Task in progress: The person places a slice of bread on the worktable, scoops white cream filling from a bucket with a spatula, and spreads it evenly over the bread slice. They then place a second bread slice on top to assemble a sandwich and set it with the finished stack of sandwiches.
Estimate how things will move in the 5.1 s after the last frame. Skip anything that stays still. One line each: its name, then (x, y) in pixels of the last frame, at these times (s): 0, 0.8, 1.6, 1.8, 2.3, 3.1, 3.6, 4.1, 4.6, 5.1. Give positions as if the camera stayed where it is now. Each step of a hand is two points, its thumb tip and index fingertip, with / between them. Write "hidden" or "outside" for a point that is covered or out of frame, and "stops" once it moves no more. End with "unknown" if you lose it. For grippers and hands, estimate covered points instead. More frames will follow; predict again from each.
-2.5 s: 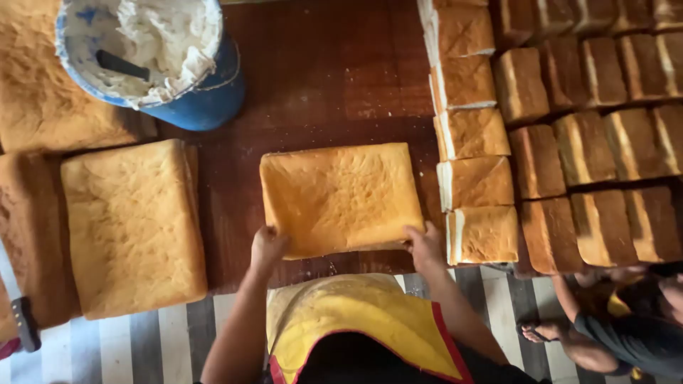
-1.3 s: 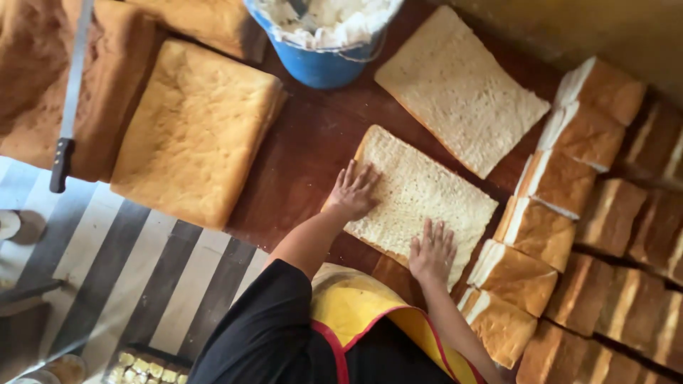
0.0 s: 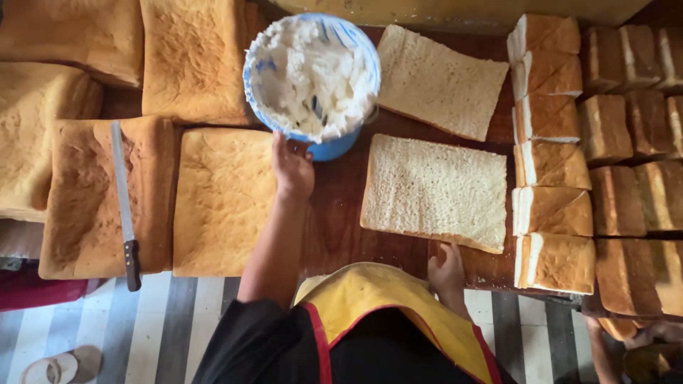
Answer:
metal spatula with black handle: (318, 110) hidden hidden (330, 7) (299, 2) (283, 74) (274, 115) (281, 110) (281, 97) (298, 125)
left hand: (275, 135)/(287, 128) (309, 128)/(309, 130) unknown
right hand: (433, 256)/(443, 244) (428, 269)/(453, 252) (426, 271)/(454, 250) (427, 271)/(453, 250) (425, 271)/(451, 251) (427, 267)/(453, 246) (425, 264)/(452, 246) (426, 265)/(453, 247) stops

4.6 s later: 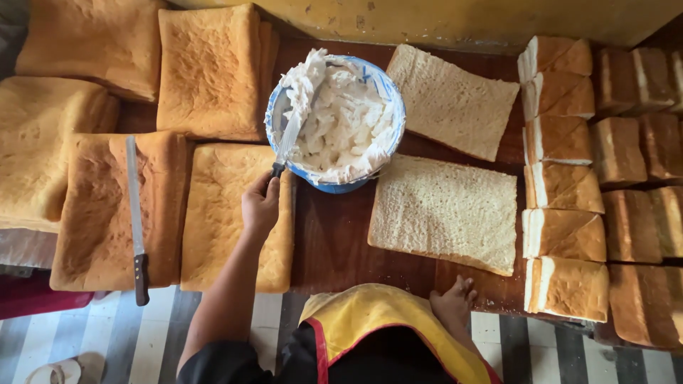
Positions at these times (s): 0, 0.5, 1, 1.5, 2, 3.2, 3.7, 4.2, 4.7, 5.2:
metal spatula with black handle: (292, 126) (308, 154) (395, 208) (370, 251) (392, 217) (251, 112) (253, 161) (267, 162) (324, 168) (379, 142)
large rectangular bread slice: (444, 213) (444, 213) (430, 207) (454, 204) stops
left hand: (277, 179)/(277, 173) (289, 210)/(291, 197) (369, 258)/(372, 240) (333, 303)/(336, 282) (371, 266)/(367, 266) (240, 149)/(237, 148) (248, 210)/(248, 208) (258, 205)/(256, 202) (326, 210)/(323, 212) (382, 183)/(386, 188)
right hand: (434, 291)/(463, 273) (431, 294)/(460, 276) (452, 264)/(465, 253) (454, 289)/(468, 250) (456, 289)/(471, 249) outside outside outside outside (663, 330)/(651, 345)

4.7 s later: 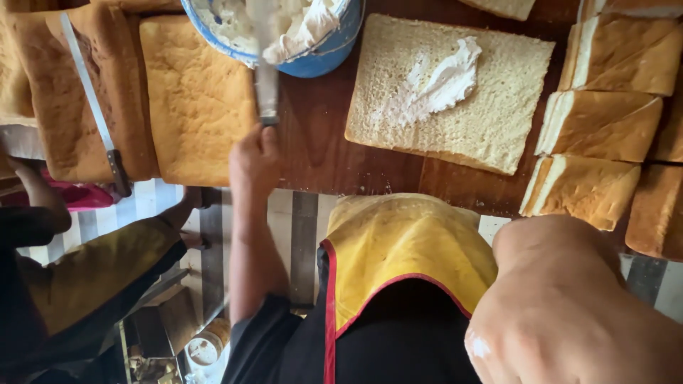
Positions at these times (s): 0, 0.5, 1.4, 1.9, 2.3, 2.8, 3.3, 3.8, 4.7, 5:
metal spatula with black handle: (265, 69) (329, 29) (216, 135) (200, 3) outside (194, 43) (217, 197) (418, 110) (445, 162) (434, 88)
left hand: (269, 126)/(272, 126) (334, 90)/(344, 95) (189, 212)/(188, 184) (218, 69)/(219, 68) (295, 28)/(297, 23) (209, 126)/(203, 113) (187, 250)/(184, 233) (379, 152)/(384, 136) (394, 175)/(404, 164) (406, 125)/(407, 120)
right hand: outside/(608, 367) (601, 317)/(579, 329) (454, 203)/(468, 209) (453, 209)/(494, 203) (450, 212)/(501, 207) (448, 207)/(499, 199) (438, 198)/(476, 192) (438, 206)/(487, 188) (462, 204)/(480, 187) (458, 202)/(477, 185)

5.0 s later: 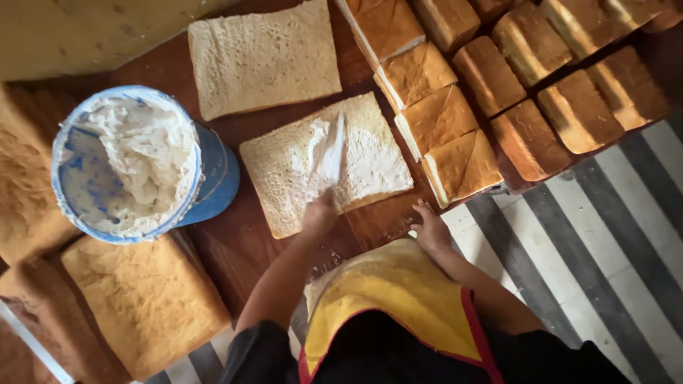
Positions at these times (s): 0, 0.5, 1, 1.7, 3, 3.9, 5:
metal spatula with black handle: (335, 158) (371, 179) (332, 153) (271, 171) (288, 190) (286, 174) (282, 212)
left hand: (333, 195)/(331, 191) (348, 219)/(351, 209) (323, 198)/(318, 182) (289, 221)/(275, 209) (298, 239)/(279, 223) (295, 226)/(277, 207) (290, 267)/(278, 253)
right hand: (411, 226)/(415, 204) (412, 225)/(415, 205) (411, 223)/(427, 195) stops

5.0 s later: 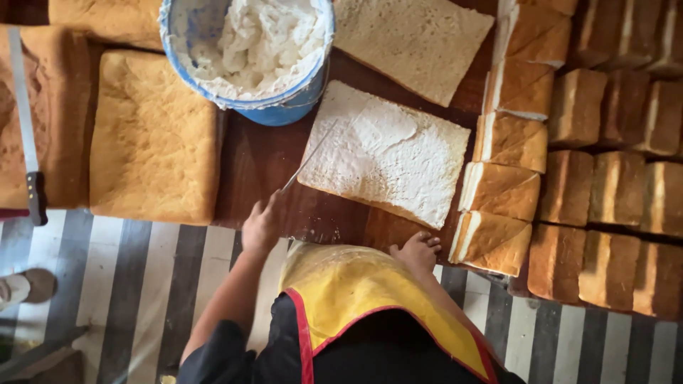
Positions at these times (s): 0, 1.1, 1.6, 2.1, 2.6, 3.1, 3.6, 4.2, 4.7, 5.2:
metal spatula with black handle: (307, 159) (347, 240) (372, 152) (365, 143) (399, 175) (429, 160) (388, 207) (419, 191) (407, 142) (414, 181)
left hand: (280, 210)/(278, 191) (305, 243)/(311, 234) (349, 192)/(352, 189) (344, 182)/(344, 173) (370, 195)/(372, 185) (391, 182)/(396, 176) (340, 204)/(350, 196) (382, 188)/(386, 184) (368, 161)/(370, 156) (374, 194)/(377, 186)
right hand: (394, 247)/(432, 232) (429, 229)/(447, 224) (428, 226)/(445, 219) (423, 227)/(430, 219) (423, 229)/(433, 223) (420, 228)/(431, 223) (421, 231)/(433, 224) (424, 234)/(434, 227) (415, 246)/(441, 237) (398, 255)/(437, 237)

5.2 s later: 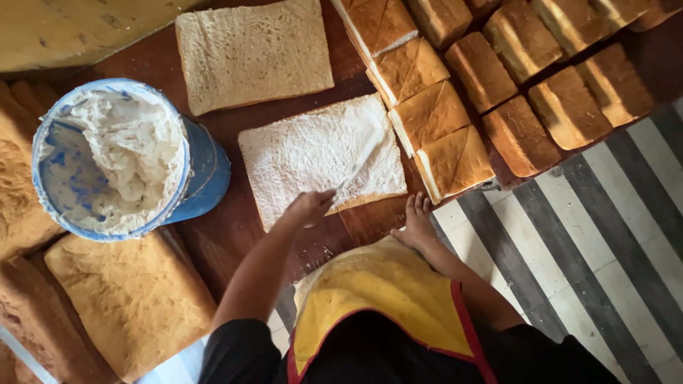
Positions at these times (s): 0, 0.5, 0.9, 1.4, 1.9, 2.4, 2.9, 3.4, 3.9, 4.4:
metal spatula with black handle: (357, 164) (306, 206) (310, 232) (312, 231) (298, 224) (240, 256) (283, 213) (338, 190) (336, 146) (373, 183)
left hand: (331, 200)/(331, 191) (284, 245)/(286, 234) (282, 274)/(282, 260) (292, 278)/(291, 265) (286, 276)/(283, 262) (258, 306)/(250, 296) (278, 269)/(277, 252) (326, 242)/(325, 231) (334, 192)/(332, 184) (340, 209)/(344, 201)

